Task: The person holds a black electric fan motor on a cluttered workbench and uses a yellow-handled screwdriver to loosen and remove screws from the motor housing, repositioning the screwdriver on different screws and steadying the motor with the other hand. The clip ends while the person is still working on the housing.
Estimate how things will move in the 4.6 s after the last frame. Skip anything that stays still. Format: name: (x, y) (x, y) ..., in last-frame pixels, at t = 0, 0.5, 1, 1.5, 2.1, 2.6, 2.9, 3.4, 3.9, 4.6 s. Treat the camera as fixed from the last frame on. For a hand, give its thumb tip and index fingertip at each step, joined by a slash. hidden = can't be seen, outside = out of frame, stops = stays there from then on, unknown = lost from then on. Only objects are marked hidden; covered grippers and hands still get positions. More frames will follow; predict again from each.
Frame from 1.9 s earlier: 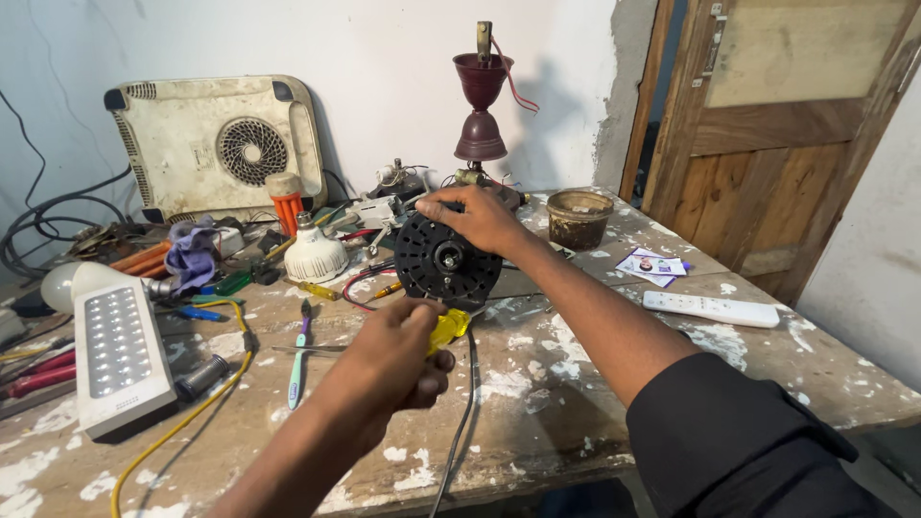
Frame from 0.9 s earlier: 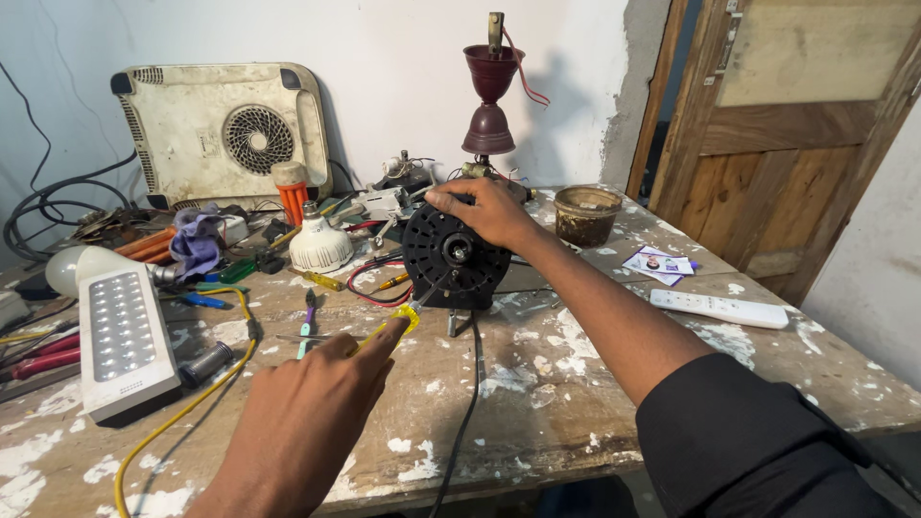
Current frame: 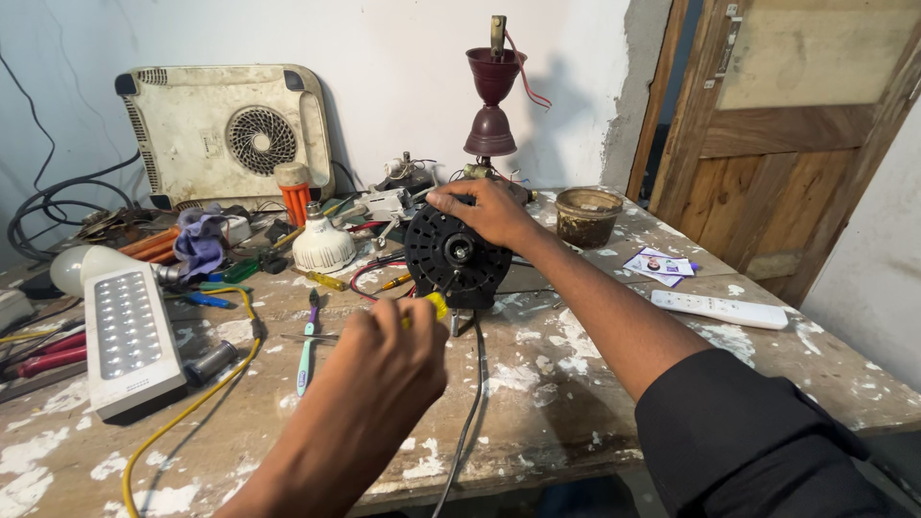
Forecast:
yellow-handled screwdriver: (433, 305) (451, 296) (419, 294) (409, 306) (412, 326) (430, 329) (430, 298) (446, 289) (425, 317) (436, 308)
left hand: (399, 369)/(384, 349) (462, 353)/(464, 357) (412, 268)/(420, 285) (406, 280)/(421, 305) (456, 295)/(436, 333) (442, 356)/(457, 316) (411, 342)/(423, 316) (450, 322)/(442, 306) (459, 287)/(452, 292) (464, 306)/(443, 312)

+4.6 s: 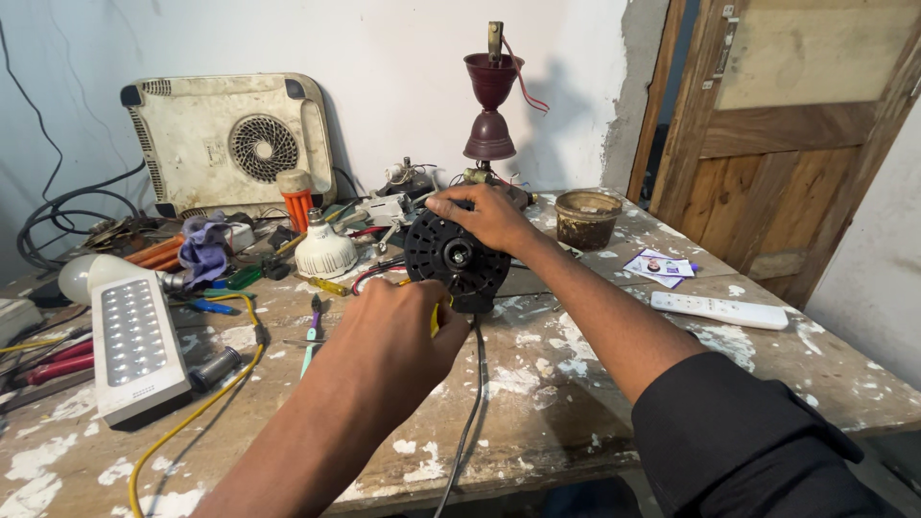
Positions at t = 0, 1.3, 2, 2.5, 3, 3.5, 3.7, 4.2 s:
yellow-handled screwdriver: (436, 312) (420, 302) (385, 247) (416, 225) (400, 225) (398, 238) stops
left hand: (464, 311)/(443, 316) (414, 270)/(433, 283) (442, 302)/(437, 281) (458, 284)/(456, 240) (454, 275)/(421, 220) (448, 275)/(424, 227) (441, 274)/(422, 232) (401, 246)/(425, 246)
right hand: (432, 206)/(434, 202) (430, 207)/(433, 202) (431, 206)/(432, 201) (437, 206)/(438, 200) (457, 204)/(468, 194) (453, 215)/(453, 196) (463, 236)/(471, 199) (453, 330)/(458, 199)

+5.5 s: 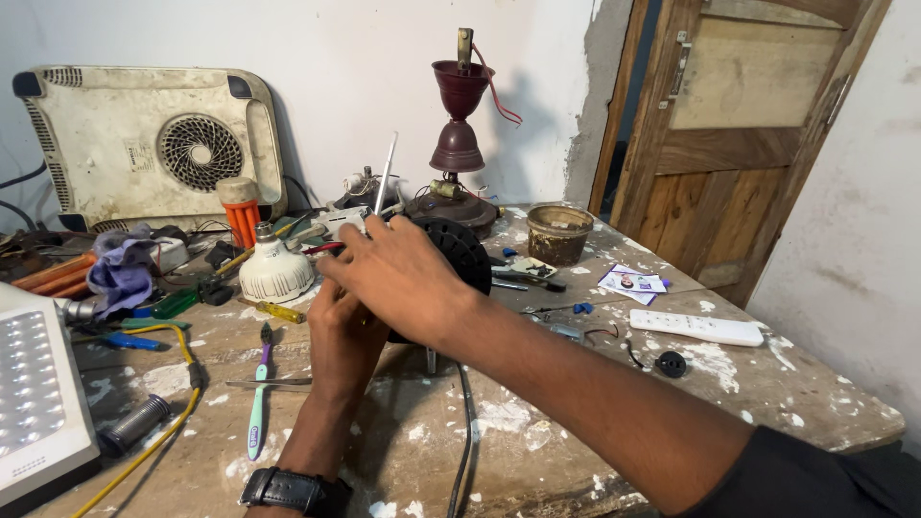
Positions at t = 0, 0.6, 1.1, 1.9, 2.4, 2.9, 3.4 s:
black electric fan motor: (449, 268) (427, 283) (434, 277) stops
yellow-handled screwdriver: (377, 210) (390, 211) (616, 249) (526, 340) (524, 331) (537, 318) (505, 310)
left hand: (389, 305)/(384, 276) (417, 300)/(329, 232) (441, 347)/(377, 228) stops
right hand: (368, 289)/(339, 263) (409, 220)/(408, 161) (543, 278)/(550, 250) (482, 342)/(491, 325) (478, 319)/(500, 314) (491, 305)/(507, 307) (451, 286)/(474, 296)

